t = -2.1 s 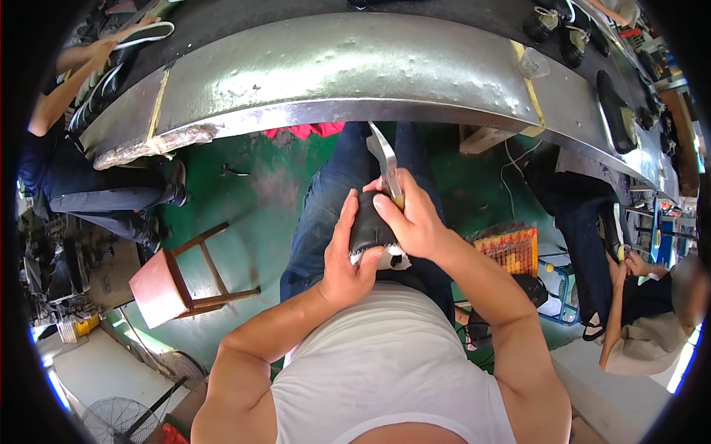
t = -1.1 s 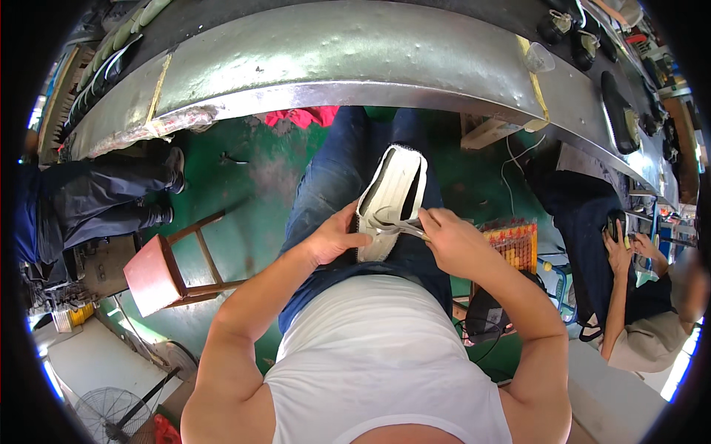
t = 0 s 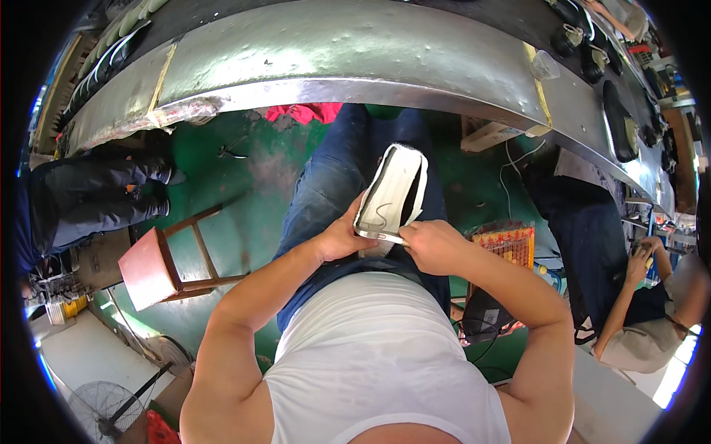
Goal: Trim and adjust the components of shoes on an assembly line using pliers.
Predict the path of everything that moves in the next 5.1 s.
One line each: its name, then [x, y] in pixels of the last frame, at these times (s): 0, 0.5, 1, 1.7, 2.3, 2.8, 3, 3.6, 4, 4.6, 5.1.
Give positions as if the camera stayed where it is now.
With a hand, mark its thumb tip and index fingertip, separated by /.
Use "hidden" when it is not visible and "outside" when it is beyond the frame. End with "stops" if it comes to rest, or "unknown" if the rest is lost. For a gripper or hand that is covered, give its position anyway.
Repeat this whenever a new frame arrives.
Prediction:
metal lasting pliers: [388, 236] [396, 226] [401, 194] [405, 181] [438, 203] [448, 199] [427, 198] [410, 209] [410, 201] [410, 217] [429, 190]
black shoe with white insole: [391, 198] [392, 202] [390, 194] [391, 193] [390, 182] [378, 204] [383, 202] [389, 204] [387, 204] stops
left hand: [379, 245]/[369, 193] [361, 193]/[375, 193] [368, 201]/[365, 176] [380, 220]/[378, 184] [354, 224]/[352, 168] [411, 150]/[389, 145] [394, 177]/[381, 165] [375, 186]/[370, 192] [364, 168]/[371, 170] [392, 181]/[389, 173] [398, 183]/[371, 168]
right hand: [410, 249]/[409, 241] [429, 243]/[424, 234] [418, 219]/[420, 200] [410, 194]/[422, 199] [437, 218]/[431, 228] [442, 227]/[439, 224] [424, 220]/[425, 223] [418, 229]/[421, 230] [425, 221]/[433, 219] [413, 228]/[399, 236] [430, 209]/[437, 217]

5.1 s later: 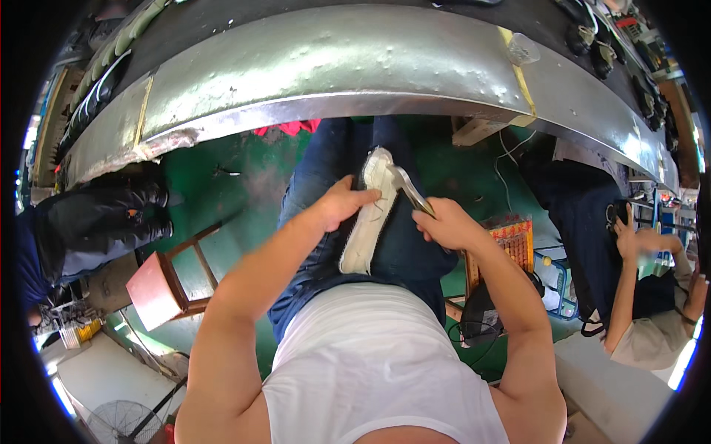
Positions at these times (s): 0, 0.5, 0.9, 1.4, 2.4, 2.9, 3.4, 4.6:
metal lasting pliers: [412, 194] [392, 242] [392, 265] [414, 254] [456, 75] [471, 102] [484, 117] [425, 173]
black shoe with white insole: [368, 212] [369, 211] [376, 213] [378, 211] outside outside stops
black shoe with white insole: hidden hidden hidden hidden outside outside outside [241, 69]
black shoe with white insole: hidden hidden hidden hidden outside outside outside [200, 41]
left hand: [380, 189]/[355, 176] [380, 193]/[368, 183] [378, 217]/[357, 186] [368, 249]/[344, 211] outside outside outside [283, 29]/[263, 18]
right hand: [415, 214]/[424, 221] [405, 258]/[409, 248] [419, 272]/[417, 263] [426, 269]/[429, 277] [468, 89]/[483, 72] [479, 111]/[493, 90] [493, 124]/[503, 100] [421, 208]/[420, 198]

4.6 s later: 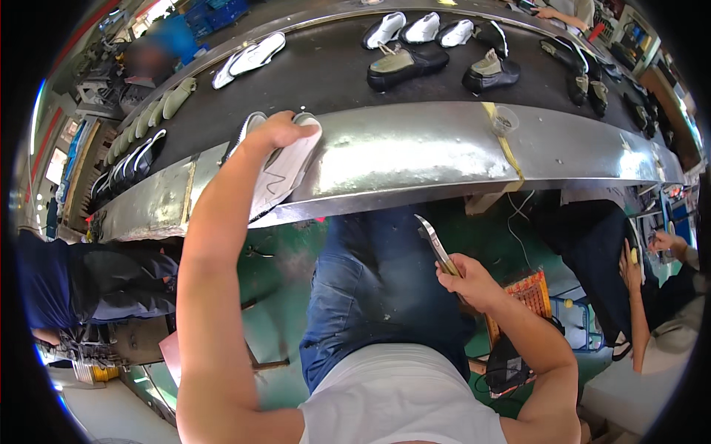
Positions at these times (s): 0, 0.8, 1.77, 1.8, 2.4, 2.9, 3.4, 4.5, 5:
metal lasting pliers: [439, 249] [419, 287] [403, 281] [404, 281] [420, 275] [411, 304] [400, 312] [426, 268] [407, 270]
black shoe with white insole: [283, 169] [384, 286] [375, 287] [376, 286] [388, 284] [398, 283] [396, 277] [400, 275] [396, 279]
black shoe with white insole: [243, 138] [243, 169] stops
left hand: [312, 132]/[293, 120] [379, 261]/[377, 232] [367, 259]/[370, 238] [367, 258]/[369, 237] [374, 286]/[374, 264] [380, 324]/[375, 282] [363, 283]/[371, 277] [392, 290]/[391, 261] [383, 301]/[362, 281]
right hand: [438, 278]/[437, 271] [423, 314]/[421, 310] [413, 294]/[416, 282] [415, 294]/[419, 282] [424, 295]/[428, 288] [436, 311]/[423, 289] [422, 322]/[422, 311] [439, 288]/[443, 281] [415, 284]/[426, 281]

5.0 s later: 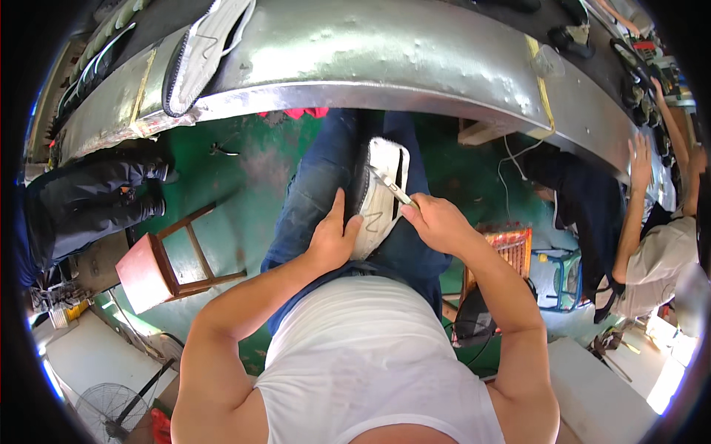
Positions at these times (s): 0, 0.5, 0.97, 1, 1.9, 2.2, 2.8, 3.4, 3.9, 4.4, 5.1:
metal lasting pliers: [394, 189] [436, 207] [424, 214] [420, 216] [394, 214] [397, 200] [404, 171] [396, 204] [396, 248] [400, 246] [427, 212]
black shoe with white insole: [379, 198] [379, 185] [380, 203] [381, 200] [377, 198] [379, 197] [380, 199] [378, 197] [375, 198] [381, 194] [359, 204]
left hand: [360, 221]/[337, 192] [340, 224]/[343, 169] [385, 178]/[380, 159] [384, 192]/[382, 175] [368, 193]/[361, 167] [370, 197]/[358, 164] [375, 204]/[384, 174] [375, 200]/[350, 164] [348, 233]/[350, 201] [368, 237]/[350, 197] [321, 232]/[325, 194]
right hand: [402, 208]/[413, 206] [437, 223]/[429, 227] [427, 241]/[427, 236] [426, 243]/[427, 238] [404, 237]/[406, 220] [394, 226]/[397, 226] [409, 186]/[414, 200] [401, 218]/[415, 217] [410, 267]/[416, 255] [410, 257]/[422, 252] [431, 224]/[419, 234]

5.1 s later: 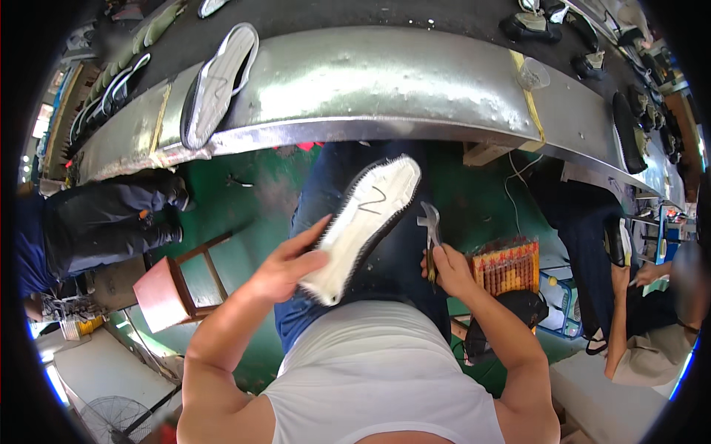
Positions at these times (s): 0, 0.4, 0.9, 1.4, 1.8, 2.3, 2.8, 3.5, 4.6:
metal lasting pliers: [431, 235] [428, 234] [424, 233] [426, 227] [396, 231] [376, 209] [390, 173] [381, 174] [434, 236]
black shoe with white insole: [361, 230] outside [351, 3] stops
black shoe with white insole: [218, 85] [218, 85] [217, 83] [319, 200] [358, 229] [350, 228] [369, 240] [372, 234] [388, 221]
left hand: [325, 256]/[330, 222] outside [231, 54]/[224, 34] [310, 172]/[304, 126] [351, 197]/[350, 167] [339, 191]/[338, 167] [364, 258]/[350, 207] [367, 238]/[356, 193] [369, 259]/[362, 215]

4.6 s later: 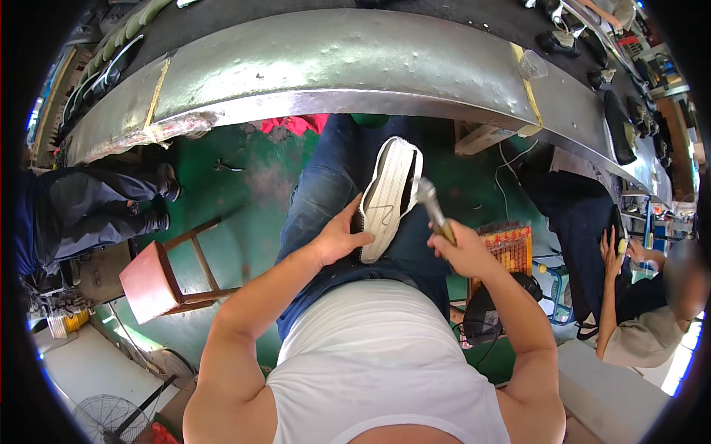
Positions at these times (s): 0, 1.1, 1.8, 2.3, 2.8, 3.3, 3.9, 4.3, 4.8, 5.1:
metal lasting pliers: [434, 213] [397, 227] [398, 162] [387, 209] [386, 228] [395, 201] [434, 194] [420, 214] [410, 214] [404, 200]
black shoe with white insole: [388, 200] [384, 198] [385, 197] [380, 201] [380, 200] [372, 185] [353, 178] [373, 208] [383, 209] [388, 200]
left hand: [369, 238]/[361, 194] [350, 192]/[353, 189] [378, 205]/[380, 175] [356, 222]/[345, 199] [367, 238]/[348, 198] [347, 218]/[340, 177] [346, 153]/[323, 111] [368, 214]/[359, 178] [366, 195]/[363, 200] [372, 194]/[369, 196]
right hand: [436, 235]/[435, 221] [420, 248]/[414, 223] [408, 186]/[414, 184] [398, 220]/[408, 224] [395, 246]/[407, 240] [404, 229]/[404, 221] [435, 210]/[426, 213] [426, 239]/[427, 235] [421, 237]/[427, 237] [417, 226]/[420, 221]

